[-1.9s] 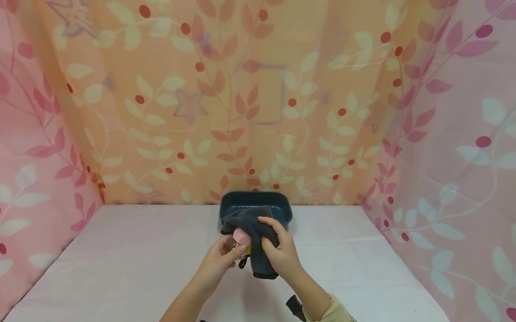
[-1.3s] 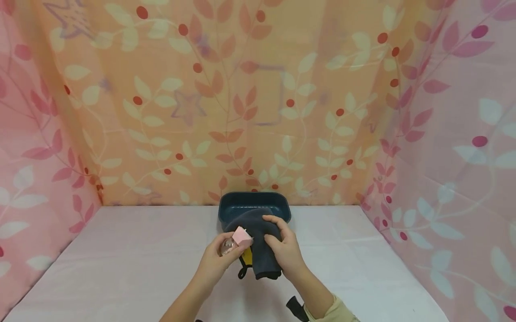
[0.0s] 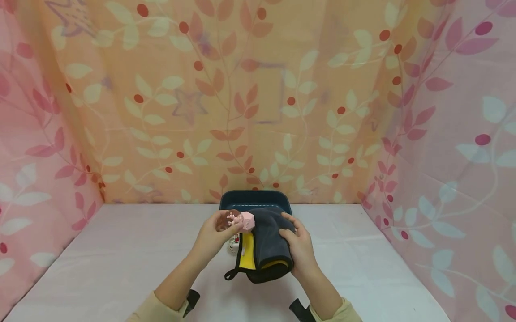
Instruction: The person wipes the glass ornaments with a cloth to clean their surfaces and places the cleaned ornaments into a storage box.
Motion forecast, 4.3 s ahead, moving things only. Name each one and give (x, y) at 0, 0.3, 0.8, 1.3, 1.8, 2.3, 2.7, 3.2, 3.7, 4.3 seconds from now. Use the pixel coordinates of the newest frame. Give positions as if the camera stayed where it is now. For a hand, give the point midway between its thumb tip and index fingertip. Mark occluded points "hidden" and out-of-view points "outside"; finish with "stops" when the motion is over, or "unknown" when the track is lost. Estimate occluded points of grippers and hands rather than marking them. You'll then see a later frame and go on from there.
gray and yellow cleaning cloth: (264, 245) (284, 234) (300, 234) (302, 236) (301, 238) (303, 236) (302, 236) (302, 238) (299, 238) (298, 240)
snow globe with pink base: (239, 221) (235, 209) (238, 205) (237, 208) stops
left hand: (238, 220) (232, 206) (234, 201) (236, 208) (238, 209) (228, 209) (225, 227) (227, 244) (231, 248) (233, 249)
right hand: (280, 222) (300, 215) (316, 216) (317, 218) (317, 222) (320, 220) (320, 220) (319, 221) (316, 222) (314, 224)

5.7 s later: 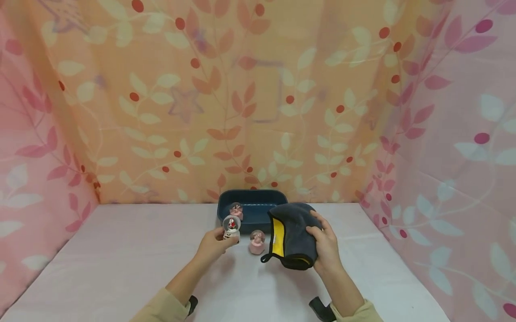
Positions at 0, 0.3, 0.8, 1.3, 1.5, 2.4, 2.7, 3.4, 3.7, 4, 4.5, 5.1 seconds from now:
gray and yellow cleaning cloth: (293, 235) (290, 231) (281, 224) (267, 222) (261, 217) (260, 230) (268, 237) (260, 222) (258, 221) (256, 227) (265, 229) (262, 227)
snow globe with white base: (231, 228) (233, 225) (248, 223) (248, 231) (246, 236) (253, 232) (247, 227) (248, 237) (253, 239) (254, 240) (246, 236) (245, 240)
left hand: (234, 237) (236, 235) (249, 230) (257, 231) (255, 234) (257, 237) (249, 234) (254, 237) (256, 242) (258, 242) (248, 242) (245, 237)
right hand: (308, 220) (303, 217) (294, 212) (268, 222) (258, 230) (268, 210) (278, 215) (265, 224) (268, 213) (265, 217) (274, 216) (266, 222)

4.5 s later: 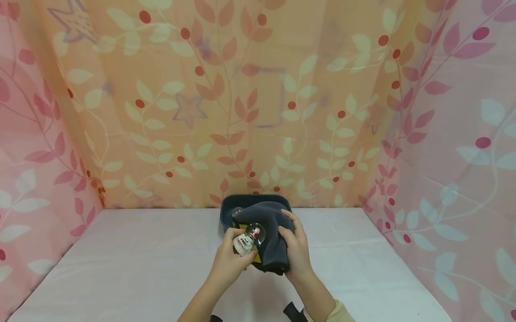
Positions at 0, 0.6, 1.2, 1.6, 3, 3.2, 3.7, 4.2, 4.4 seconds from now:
gray and yellow cleaning cloth: (268, 233) (265, 231) (260, 230) (266, 239) (263, 248) (265, 250) (266, 251) (267, 237) (263, 237)
snow globe with white base: (249, 239) (248, 243) (247, 243) (251, 246) (247, 241) (248, 238) (238, 236) (243, 249) (243, 252)
left hand: (251, 245) (248, 240) (252, 240) (255, 248) (246, 240) (242, 234) (230, 226) (237, 238) (241, 242)
right hand: (277, 219) (269, 225) (260, 234) (264, 226) (265, 224) (267, 227) (271, 231) (274, 224) (264, 230)

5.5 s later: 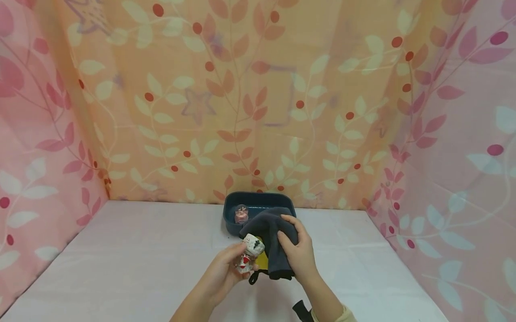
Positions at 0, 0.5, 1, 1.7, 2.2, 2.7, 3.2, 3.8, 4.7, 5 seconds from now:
gray and yellow cleaning cloth: (272, 241) (260, 239) (261, 241) (275, 237) (260, 239) (260, 241) (267, 243) (267, 239) (272, 236) (260, 242)
right hand: (278, 225) (259, 238) (260, 233) (285, 224) (260, 239) (264, 236) (274, 229) (269, 235) (280, 226) (262, 237)

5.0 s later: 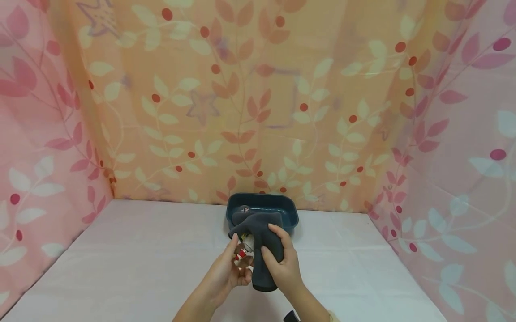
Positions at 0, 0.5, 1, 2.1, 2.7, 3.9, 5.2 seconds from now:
gray and yellow cleaning cloth: (263, 241) (269, 240) (278, 239) (267, 241) (276, 237) (266, 244) (297, 238)
snow globe with white base: (244, 250) (255, 250) (251, 246) (250, 247) (248, 244) (245, 242) (246, 228)
left hand: (244, 243) (253, 247) (246, 240) (248, 245) (241, 241) (239, 239) (245, 225)
right hand: (265, 237) (277, 232) (288, 228) (270, 231) (287, 225) (271, 226) (302, 223)

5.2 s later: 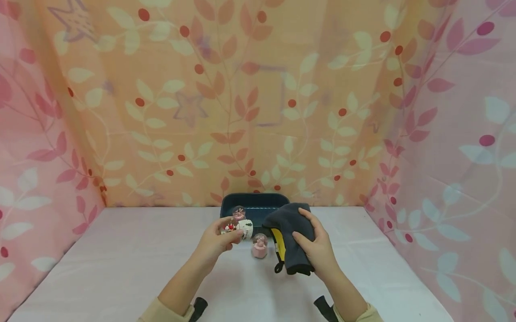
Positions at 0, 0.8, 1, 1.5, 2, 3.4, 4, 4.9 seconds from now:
gray and yellow cleaning cloth: (290, 236) (308, 242) (309, 243) (310, 244) stops
snow globe with white base: (239, 229) (254, 211) (256, 211) (258, 217) stops
left hand: (237, 226) (254, 208) (257, 209) (258, 215) (257, 213) (251, 237) (257, 249) (259, 251)
right hand: (295, 221) (317, 224) (317, 226) (318, 228) stops

